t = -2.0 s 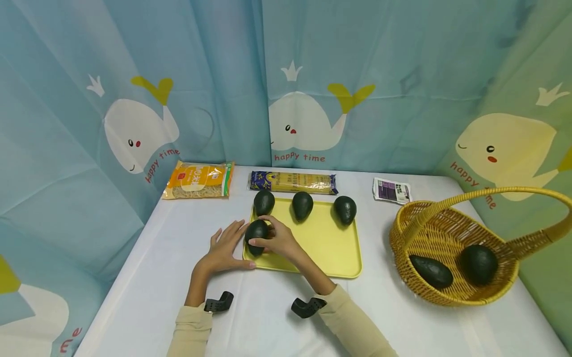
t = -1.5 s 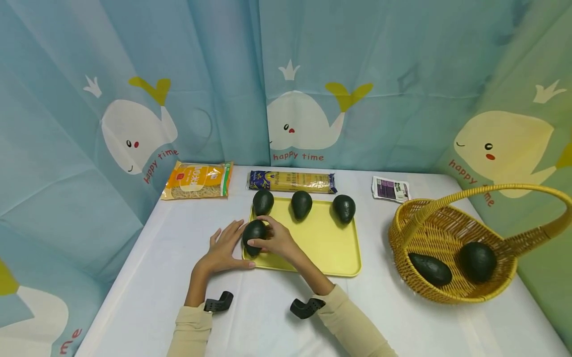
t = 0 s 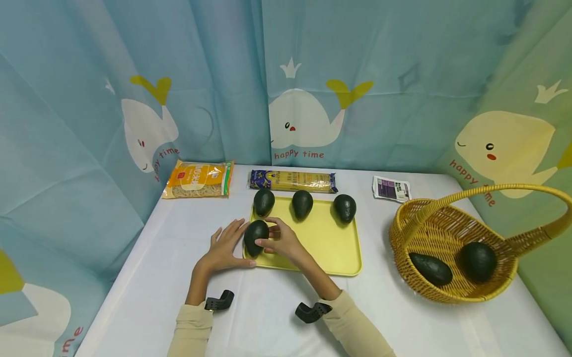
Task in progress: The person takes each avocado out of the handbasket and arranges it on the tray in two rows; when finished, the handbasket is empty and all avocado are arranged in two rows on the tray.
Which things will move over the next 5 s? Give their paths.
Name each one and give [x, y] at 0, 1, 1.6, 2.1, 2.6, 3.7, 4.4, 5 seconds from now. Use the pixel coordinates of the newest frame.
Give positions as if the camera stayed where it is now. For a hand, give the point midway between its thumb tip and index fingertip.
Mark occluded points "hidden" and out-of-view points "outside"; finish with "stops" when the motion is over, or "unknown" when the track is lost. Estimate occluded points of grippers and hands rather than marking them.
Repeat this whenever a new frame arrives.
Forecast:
right hand: [271, 230] [277, 228] [287, 228] [307, 230] [343, 242] [436, 250] [441, 244] [437, 247]

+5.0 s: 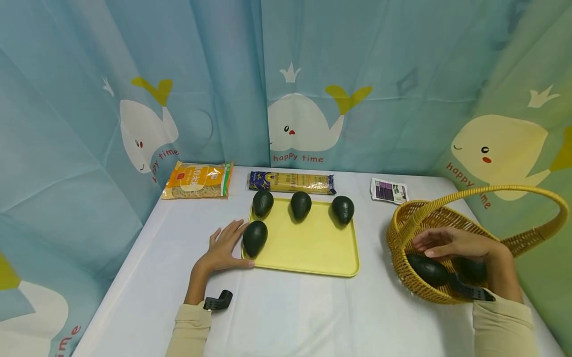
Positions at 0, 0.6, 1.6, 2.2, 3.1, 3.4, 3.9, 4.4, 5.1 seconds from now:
dark green avocado: [429, 271] [429, 271] [429, 271] [427, 269] [429, 248] [433, 242] [445, 236] [444, 255] [432, 258]
right hand: [433, 248] [435, 256] [435, 263] [429, 262] [440, 243] [446, 236] [468, 230] [454, 241] [440, 255]

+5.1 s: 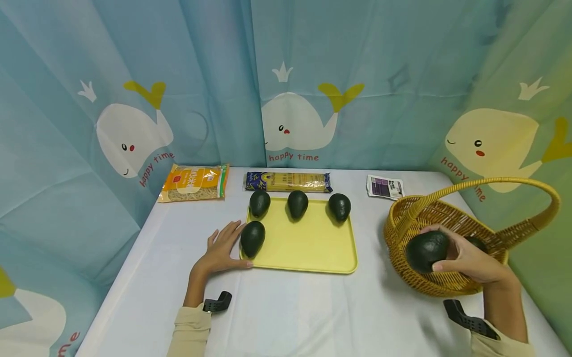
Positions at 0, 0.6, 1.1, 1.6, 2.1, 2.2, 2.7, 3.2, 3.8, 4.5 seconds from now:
dark green avocado: [427, 252] [425, 248] [423, 243] [421, 243] [423, 248] [415, 254] [376, 254] [348, 246] [320, 245] [300, 244]
right hand: [436, 250] [435, 248] [428, 241] [423, 237] [424, 240] [417, 245] [382, 252] [354, 241] [322, 241] [301, 238]

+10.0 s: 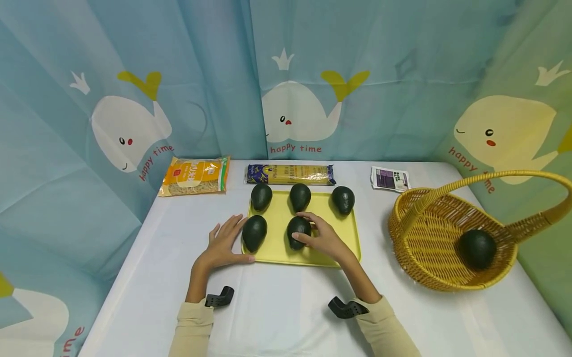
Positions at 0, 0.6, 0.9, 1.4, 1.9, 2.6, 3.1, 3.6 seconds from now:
right hand: [307, 224] [308, 223] [311, 222] [314, 222] [325, 219] [370, 221] [422, 227] [460, 218]

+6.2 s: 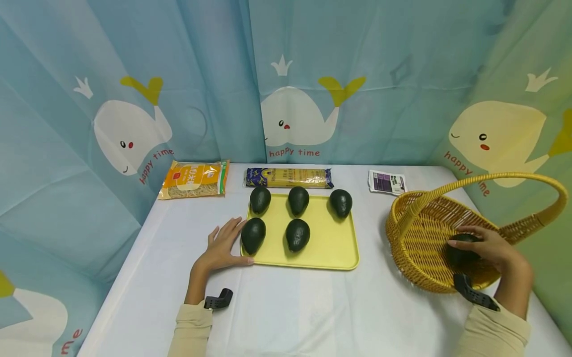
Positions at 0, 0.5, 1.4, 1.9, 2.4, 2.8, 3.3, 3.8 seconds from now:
dark green avocado: [463, 251] [461, 249] [459, 245] [458, 238] [457, 237] [451, 244] [441, 255] [418, 255]
right hand: [461, 237] [469, 236] [466, 240] [465, 235] [469, 229] [463, 235] [449, 245] [426, 247]

